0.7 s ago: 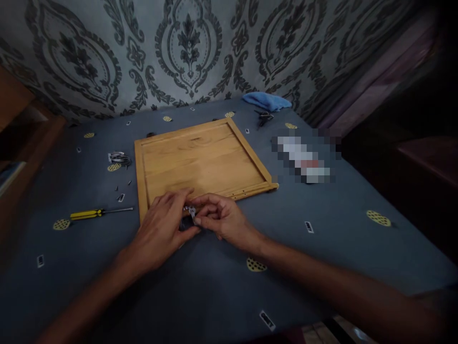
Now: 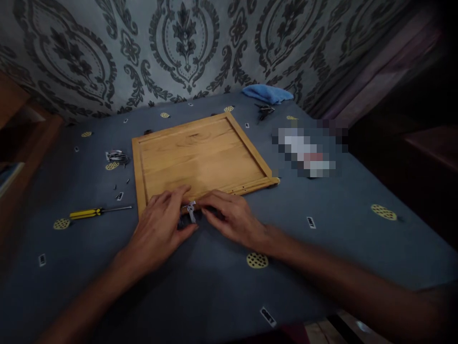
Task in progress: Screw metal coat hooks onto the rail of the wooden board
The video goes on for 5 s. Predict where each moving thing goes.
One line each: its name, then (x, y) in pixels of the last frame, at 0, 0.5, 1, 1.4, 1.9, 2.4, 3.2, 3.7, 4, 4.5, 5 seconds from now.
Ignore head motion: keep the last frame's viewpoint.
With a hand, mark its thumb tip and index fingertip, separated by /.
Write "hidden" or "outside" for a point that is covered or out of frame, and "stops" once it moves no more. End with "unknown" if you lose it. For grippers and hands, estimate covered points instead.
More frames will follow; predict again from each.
right hand: (204, 210)/(194, 209) (206, 217)/(190, 209) (204, 218)/(189, 212) (206, 219)/(197, 221) (207, 217)/(196, 213) (209, 215)/(195, 210) (207, 217)/(193, 211) (203, 218)/(192, 215) stops

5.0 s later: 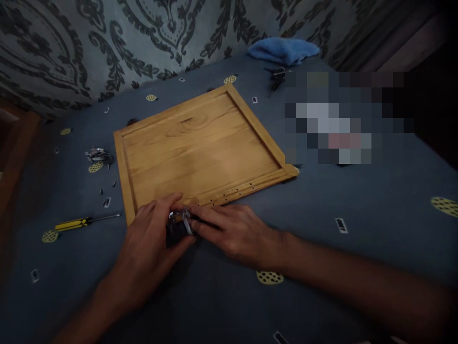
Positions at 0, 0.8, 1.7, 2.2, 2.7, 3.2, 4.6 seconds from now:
metal coat hook strip: (175, 218) (175, 219) (172, 222) (165, 223) stops
yellow-handled screwdriver: (85, 222) (85, 222) (85, 222) (85, 222) (85, 222) (76, 228) (65, 241)
left hand: (183, 228)/(181, 196) (184, 229)/(183, 197) (181, 235)/(177, 195) (133, 207)/(134, 185) (78, 194)/(90, 188) (81, 231)/(80, 222) (108, 196)/(105, 190)
right hand: (199, 229)/(190, 223) (200, 230)/(189, 223) (204, 227)/(188, 222) (210, 224)/(187, 222) (213, 221)/(188, 223) stops

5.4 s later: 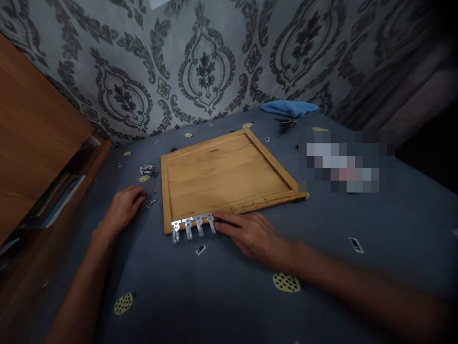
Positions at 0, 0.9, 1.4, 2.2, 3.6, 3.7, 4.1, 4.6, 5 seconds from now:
metal coat hook strip: (192, 224) (194, 223) (197, 226) (198, 227) (202, 222) stops
small screw: hidden (174, 197) (211, 212) (211, 214) hidden hidden hidden hidden hidden
left hand: (148, 197)/(145, 196) (174, 196)/(173, 196) (210, 211)/(211, 213) (210, 214)/(211, 214) (211, 232)/(211, 202) (211, 232)/(211, 200) (210, 231)/(210, 200) (209, 231)/(209, 214) (211, 233)/(211, 221)

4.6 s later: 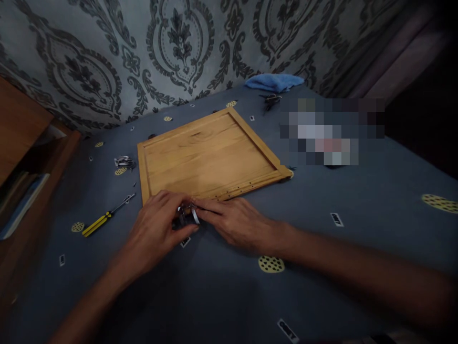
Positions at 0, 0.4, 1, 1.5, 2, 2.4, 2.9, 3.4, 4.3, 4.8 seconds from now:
yellow-handled screwdriver: (107, 216) (107, 216) (107, 216) (107, 216) (107, 216) (107, 216) (107, 216) (107, 216) (107, 217) (89, 217)
left hand: (192, 222)/(191, 204) (194, 224)/(193, 211) (189, 205)/(196, 207) (190, 202)/(195, 206) (188, 199)/(190, 204) (183, 203)/(189, 203) (182, 204)/(188, 206) (175, 200)/(180, 201) (111, 221)/(110, 216) (89, 220)/(84, 222)

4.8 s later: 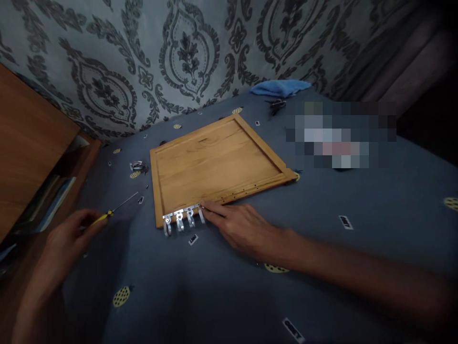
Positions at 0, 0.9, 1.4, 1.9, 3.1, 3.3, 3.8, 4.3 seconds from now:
yellow-handled screwdriver: (109, 214) (175, 183) (179, 186) (181, 187) (189, 180) stops
left hand: (109, 217)/(105, 218) (167, 181)/(163, 158) (174, 184)/(172, 164) (176, 186)/(174, 164) (191, 180)/(189, 159) (189, 182)/(188, 158) stops

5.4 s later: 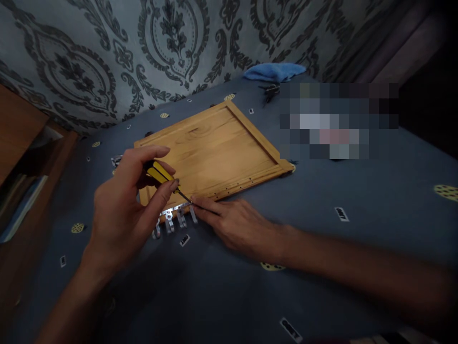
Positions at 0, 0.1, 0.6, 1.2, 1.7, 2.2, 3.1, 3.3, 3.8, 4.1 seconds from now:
left hand: (176, 180)/(171, 149) (177, 180)/(172, 152) (177, 181)/(173, 156) (174, 181)/(170, 153) (167, 179)/(164, 149) (174, 184)/(172, 159) (175, 184)/(175, 163) stops

